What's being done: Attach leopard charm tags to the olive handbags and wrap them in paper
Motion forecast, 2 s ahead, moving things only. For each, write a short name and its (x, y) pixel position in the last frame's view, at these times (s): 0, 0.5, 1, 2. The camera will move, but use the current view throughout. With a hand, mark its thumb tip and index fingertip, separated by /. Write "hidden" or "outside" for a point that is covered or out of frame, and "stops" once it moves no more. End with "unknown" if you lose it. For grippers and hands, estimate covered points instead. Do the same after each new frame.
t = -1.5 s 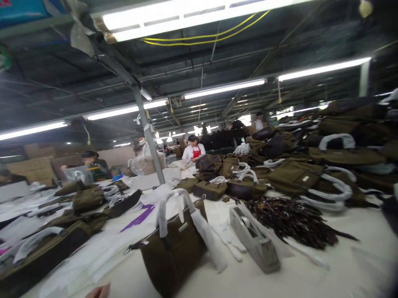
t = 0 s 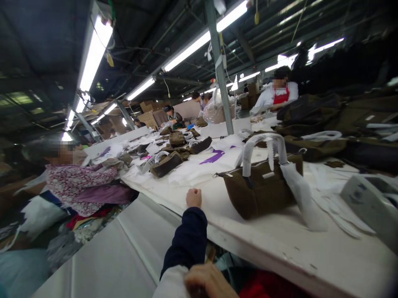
left hand: (200, 190)/(198, 191) (198, 188)/(197, 191) (145, 194)/(142, 195) (132, 177)/(128, 177)

